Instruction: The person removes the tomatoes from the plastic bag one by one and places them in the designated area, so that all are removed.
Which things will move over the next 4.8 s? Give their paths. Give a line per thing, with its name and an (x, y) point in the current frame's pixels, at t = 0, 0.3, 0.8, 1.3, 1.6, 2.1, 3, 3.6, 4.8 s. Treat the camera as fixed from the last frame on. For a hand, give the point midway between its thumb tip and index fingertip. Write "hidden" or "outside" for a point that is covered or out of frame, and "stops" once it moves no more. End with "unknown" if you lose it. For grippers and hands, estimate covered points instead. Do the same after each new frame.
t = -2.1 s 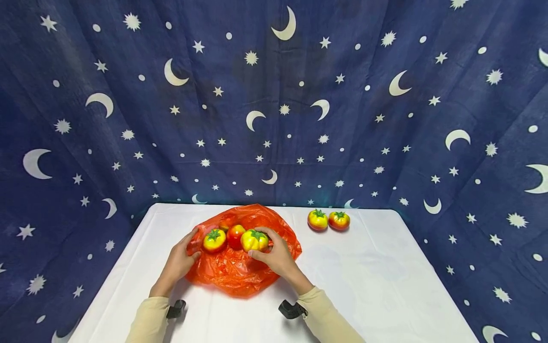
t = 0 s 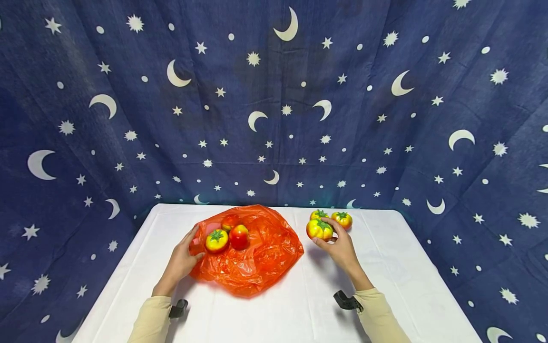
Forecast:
yellow-red tomato: (319, 230) (326, 229) (337, 230) (348, 230) (354, 231) (359, 231) stops
right hand: (319, 230) (326, 230) (337, 230) (349, 230) (356, 231) (362, 230) (364, 230) (366, 228) (334, 225)

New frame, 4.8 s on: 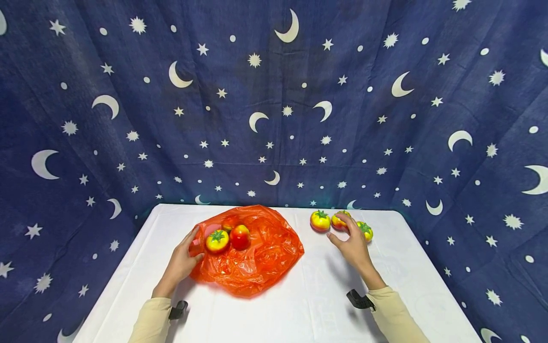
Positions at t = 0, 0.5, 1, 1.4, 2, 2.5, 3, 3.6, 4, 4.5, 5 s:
right hand: (334, 225) (317, 233) (297, 238) (282, 239) (267, 237) (261, 234) (258, 232) (250, 231) (248, 229) (248, 229) (243, 232)

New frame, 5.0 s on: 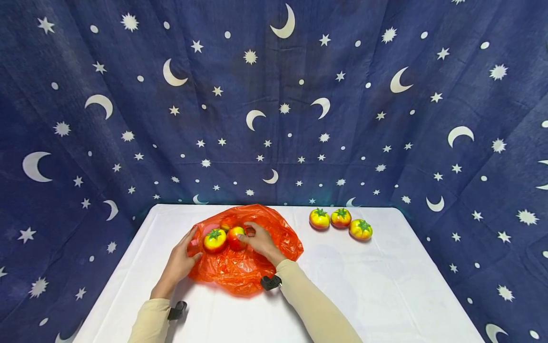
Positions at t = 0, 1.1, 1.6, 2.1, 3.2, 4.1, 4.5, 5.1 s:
yellow-red tomato: (236, 238) (241, 237) (245, 237) (250, 236) (283, 236) (305, 236) (314, 237) (323, 236)
right hand: (241, 231) (241, 234) (244, 234) (247, 234) (281, 235) (306, 235) (313, 237) (323, 235)

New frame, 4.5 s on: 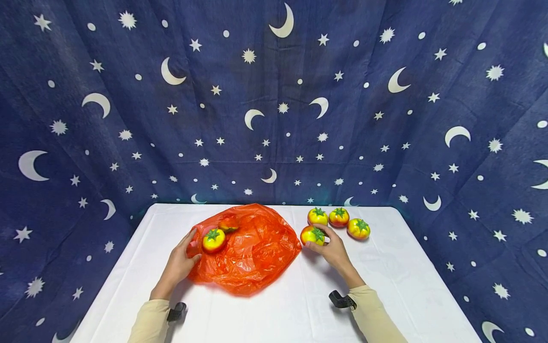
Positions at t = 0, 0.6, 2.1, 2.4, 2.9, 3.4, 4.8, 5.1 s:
yellow-red tomato: (313, 236) (322, 235) (331, 235) (331, 236) (332, 233) stops
right hand: (312, 236) (321, 234) (331, 233) (331, 233) (333, 232) (333, 230) (310, 230) (299, 231)

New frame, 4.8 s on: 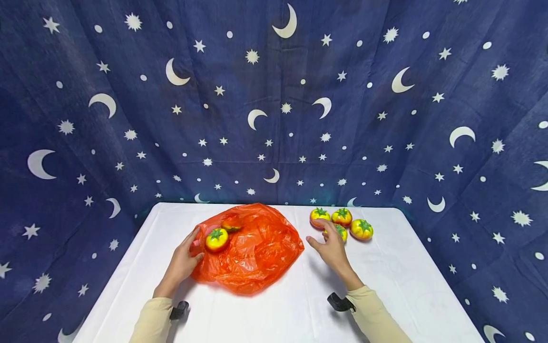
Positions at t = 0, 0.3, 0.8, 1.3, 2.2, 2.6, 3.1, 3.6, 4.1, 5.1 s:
right hand: (312, 230) (301, 231) (285, 233) (269, 234) (246, 235) (236, 236) (230, 235) (221, 237) (219, 239) (219, 243)

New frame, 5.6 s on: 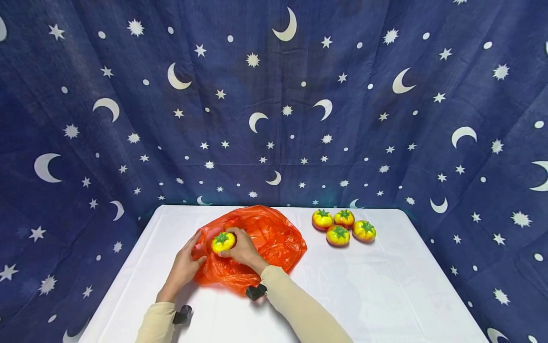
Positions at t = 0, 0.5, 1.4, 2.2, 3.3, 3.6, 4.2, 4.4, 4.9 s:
yellow-red tomato: (223, 243) (228, 240) (243, 232) (269, 234) (301, 246) (309, 246) (325, 249) (330, 250) (340, 253)
right hand: (223, 243) (229, 241) (242, 233) (269, 234) (303, 246) (311, 247) (327, 248) (332, 249) (345, 252)

